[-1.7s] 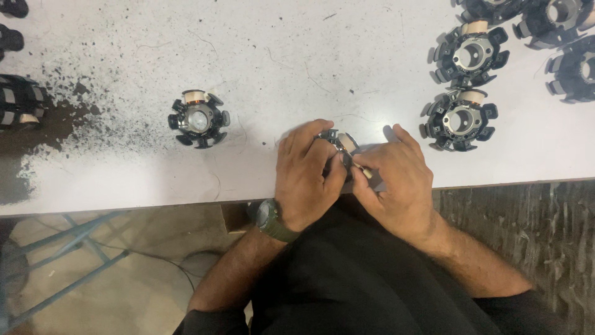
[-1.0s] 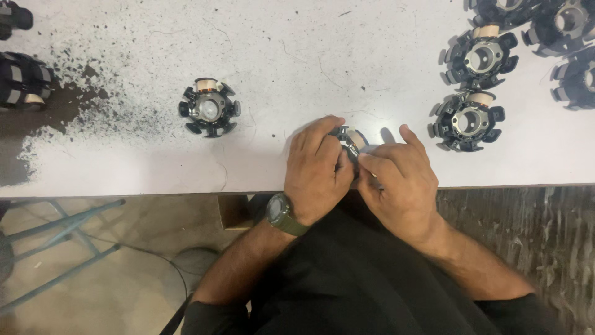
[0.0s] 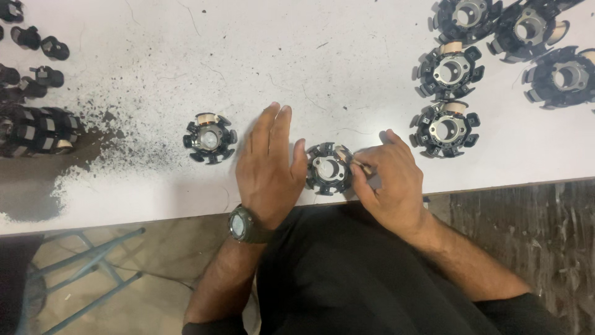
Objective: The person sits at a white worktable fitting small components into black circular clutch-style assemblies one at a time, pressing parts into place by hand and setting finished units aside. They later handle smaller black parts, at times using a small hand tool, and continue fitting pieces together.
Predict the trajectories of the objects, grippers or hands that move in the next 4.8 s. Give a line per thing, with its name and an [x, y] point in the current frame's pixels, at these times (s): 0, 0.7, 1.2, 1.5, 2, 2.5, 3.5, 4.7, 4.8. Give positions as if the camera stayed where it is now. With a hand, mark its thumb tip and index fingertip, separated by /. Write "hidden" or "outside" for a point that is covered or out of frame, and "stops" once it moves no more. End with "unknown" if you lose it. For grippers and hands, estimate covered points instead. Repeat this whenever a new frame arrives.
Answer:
black stator ring with coil: [328, 168] [338, 170] [339, 172] [341, 172] [400, 150] [453, 123] stops
black stator ring with coil: [208, 139] [208, 139] [208, 139] [208, 139] [208, 139] [331, 171] [331, 167] [328, 171] [328, 172]
small wooden-handled tool: [363, 166] [363, 165] [353, 174] [351, 172] [428, 153] [434, 152] [354, 178] [357, 171] [357, 170]
left hand: [304, 145]/[295, 122] [324, 166]/[329, 156] [327, 167]/[325, 161] [327, 173]/[324, 166] [249, 138]/[179, 105] [352, 193]/[327, 147] [330, 171]/[325, 170] [321, 166]/[313, 157] [319, 165]/[313, 152]
right hand: [354, 166]/[358, 160] [355, 166]/[359, 157] [351, 177]/[354, 171] [351, 178]/[352, 172] [416, 149]/[421, 143] [430, 155]/[445, 148] [348, 178]/[350, 168] [351, 170]/[355, 162] [352, 170]/[354, 162]

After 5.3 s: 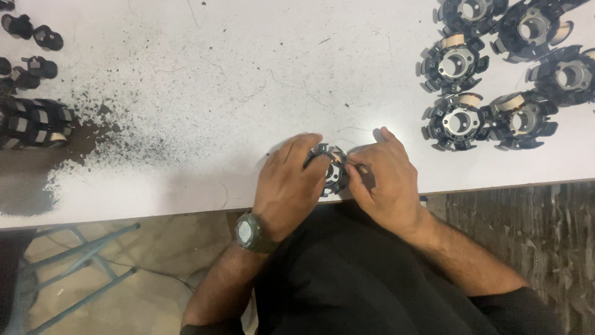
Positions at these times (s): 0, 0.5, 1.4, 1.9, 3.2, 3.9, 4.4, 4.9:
black stator ring with coil: [332, 169] [335, 174] [338, 175] [338, 174] [447, 105] [453, 108] stops
black stator ring with coil: hidden hidden hidden hidden [226, 154] [332, 169] [331, 171] [336, 171]
small wooden-handled tool: [358, 167] [355, 178] [356, 179] [346, 175] [473, 96] [355, 170] [363, 168] [361, 182]
left hand: [320, 171]/[324, 159] [321, 167]/[321, 160] [327, 172]/[322, 162] [330, 179]/[324, 175] [280, 164]/[228, 85] [316, 165]/[301, 163] [299, 184]/[287, 181] [335, 174]/[331, 165]
right hand: [351, 167]/[355, 158] [347, 179]/[351, 172] [349, 179]/[352, 174] [348, 182]/[347, 174] [469, 101]/[478, 101] [351, 174]/[354, 165] [356, 167]/[360, 160] [355, 184]/[360, 175]

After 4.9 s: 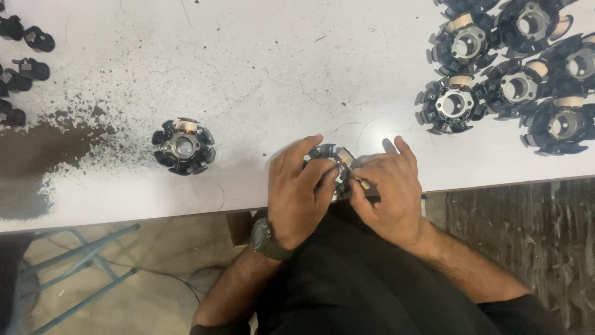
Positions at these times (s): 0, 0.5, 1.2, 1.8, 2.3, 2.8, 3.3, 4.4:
black stator ring with coil: [335, 170] [336, 168] [336, 165] [336, 169] [337, 171] [339, 174] [338, 174] [372, 86]
black stator ring with coil: [184, 146] [184, 146] [184, 146] [184, 146] [184, 146] [184, 146] [184, 146] [294, 163]
small wooden-handled tool: [360, 180] [358, 180] [358, 181] [366, 171] [363, 169] [363, 167] [358, 180] [382, 147]
left hand: [334, 173]/[329, 164] [338, 172]/[332, 167] [334, 168]/[329, 163] [332, 165]/[321, 154] [327, 166]/[325, 152] [329, 169]/[329, 164] [322, 173]/[320, 167] [317, 182]/[281, 120]
right hand: [354, 182]/[358, 173] [352, 178]/[356, 170] [355, 181]/[353, 172] [357, 170]/[361, 162] [355, 169]/[359, 161] [356, 169]/[358, 161] [350, 179]/[355, 173] [377, 151]/[390, 143]

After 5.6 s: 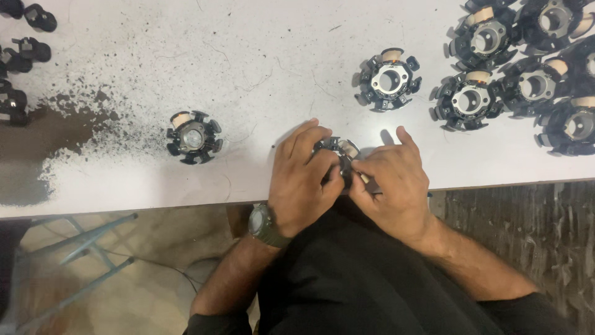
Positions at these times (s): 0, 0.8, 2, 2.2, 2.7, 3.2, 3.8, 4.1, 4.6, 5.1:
small wooden-handled tool: [362, 176] [365, 177] [362, 172] [371, 174] [365, 164] [364, 163] [364, 163] [363, 161] [361, 174] [356, 177]
left hand: [337, 169]/[335, 158] [338, 163]/[334, 156] [338, 162]/[332, 157] [325, 162]/[313, 154] [329, 158]/[322, 145] [319, 158]/[319, 152] [323, 159]/[321, 153] [332, 163]/[333, 151] [326, 164]/[324, 157] [332, 174]/[331, 166]

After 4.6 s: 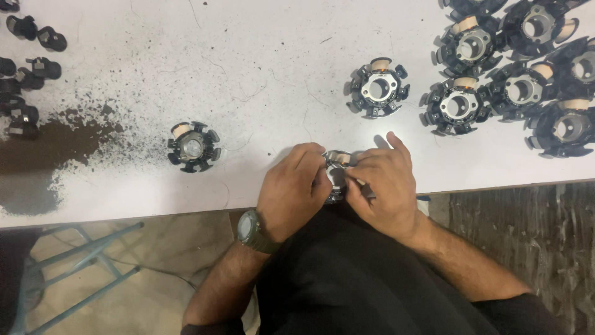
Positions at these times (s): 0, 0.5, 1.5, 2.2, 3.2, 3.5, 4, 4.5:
black stator ring with coil: [337, 175] [339, 174] [400, 102] stops
black stator ring with coil: [193, 146] [193, 146] [326, 171] [323, 169] stops
small wooden-handled tool: [357, 180] [353, 182] [401, 157] [349, 181] stops
left hand: [322, 170]/[320, 163] [329, 180]/[327, 173] [334, 200]/[334, 151] [321, 170]/[316, 162] [324, 169]/[318, 167] [323, 170]/[318, 164] [327, 170]/[321, 166] [322, 168]/[314, 165]
right hand: [350, 180]/[353, 172] [346, 181]/[349, 174] [398, 157]/[407, 149] [342, 178]/[343, 167] stops

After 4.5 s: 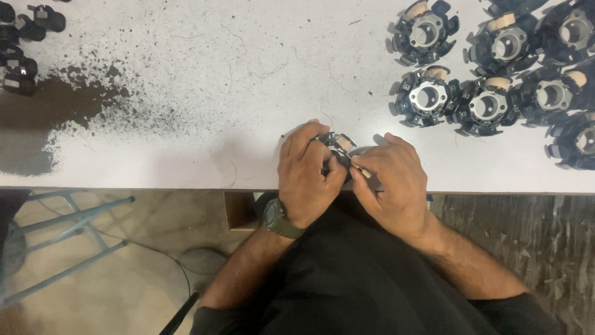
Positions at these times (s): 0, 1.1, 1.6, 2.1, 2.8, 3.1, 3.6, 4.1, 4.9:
small wooden-handled tool: [362, 169] [359, 170] [359, 173] [364, 175] [363, 177] [363, 173] [363, 172] [376, 169] [367, 160]
left hand: [333, 158]/[326, 154] [327, 160]/[327, 155] [334, 159]/[327, 157] [335, 162]/[328, 159] [337, 163]/[330, 157] [335, 164]/[329, 157] [336, 165]/[334, 157] [308, 152]/[294, 147] [329, 149]/[327, 141]
right hand: [354, 170]/[358, 160] [350, 170]/[353, 159] [350, 172]/[354, 162] [353, 173]/[361, 163] [354, 174]/[358, 164] [353, 171]/[357, 162] [354, 171]/[356, 163] [364, 164]/[370, 153] [358, 158]/[364, 149]

